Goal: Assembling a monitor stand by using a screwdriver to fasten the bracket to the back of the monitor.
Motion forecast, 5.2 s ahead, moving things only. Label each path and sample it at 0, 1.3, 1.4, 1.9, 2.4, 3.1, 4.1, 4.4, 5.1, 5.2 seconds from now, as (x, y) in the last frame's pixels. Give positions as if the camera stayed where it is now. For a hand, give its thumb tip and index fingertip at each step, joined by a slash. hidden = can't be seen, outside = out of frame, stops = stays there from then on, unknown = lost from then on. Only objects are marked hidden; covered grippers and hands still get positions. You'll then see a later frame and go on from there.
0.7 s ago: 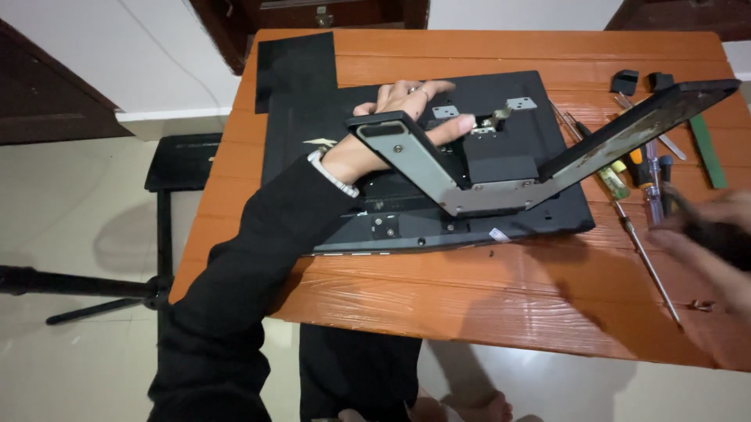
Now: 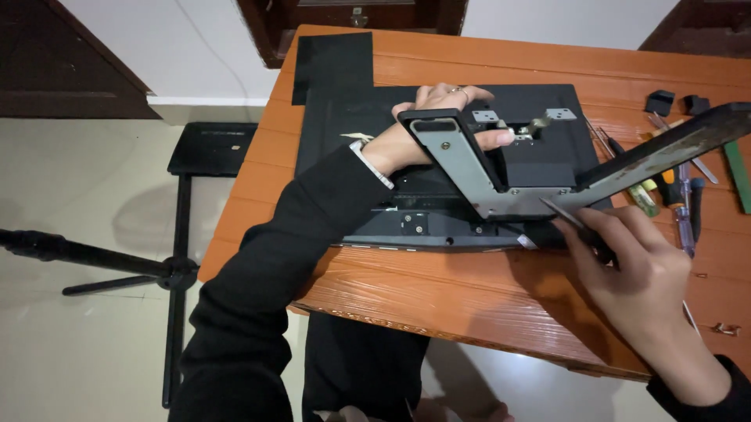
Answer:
black-handled screwdriver: (590, 236) (592, 224) (585, 226) (592, 222) (592, 226) (576, 234) (605, 223) (606, 221) (608, 235) (608, 234)
left hand: (510, 135)/(492, 100) (509, 136)/(489, 102) (509, 136)/(490, 102) (511, 137)/(489, 101) (510, 136)/(490, 100) (396, 74)/(392, 27) (542, 259)/(557, 223) (546, 253)/(562, 218) (536, 249)/(560, 218) (537, 248)/(560, 216)
right hand: (562, 224)/(577, 211) (569, 212)/(582, 209) (576, 214)/(578, 211) (564, 210)/(580, 210) (569, 213)/(583, 210) (566, 219)/(567, 212) (563, 213)/(580, 206) (572, 209)/(580, 211) (576, 229)/(578, 217) (578, 228)/(577, 216)

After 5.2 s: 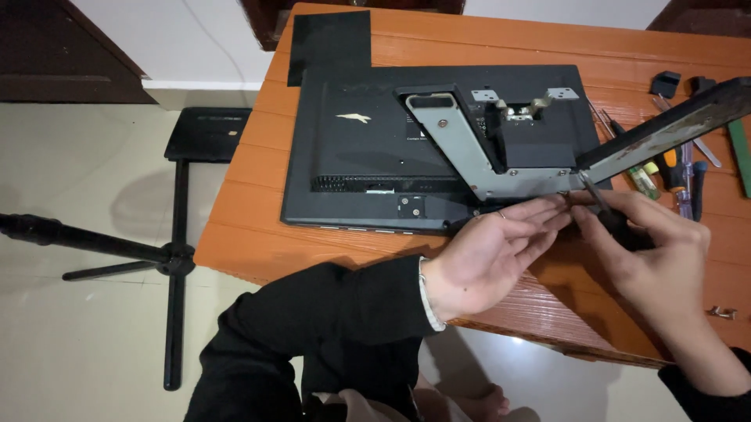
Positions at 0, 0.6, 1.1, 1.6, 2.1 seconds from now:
black-handled screwdriver: (610, 217) (599, 222) (596, 226) (574, 231) (578, 233)
left hand: (538, 231)/(561, 200) (538, 216)/(553, 200) (553, 205)/(556, 200) (540, 207)/(546, 196) (541, 197)/(547, 198)
right hand: (579, 211)/(579, 198) (568, 212)/(571, 203) (569, 216)/(569, 204) (562, 221)/(556, 201) (564, 233)/(560, 199)

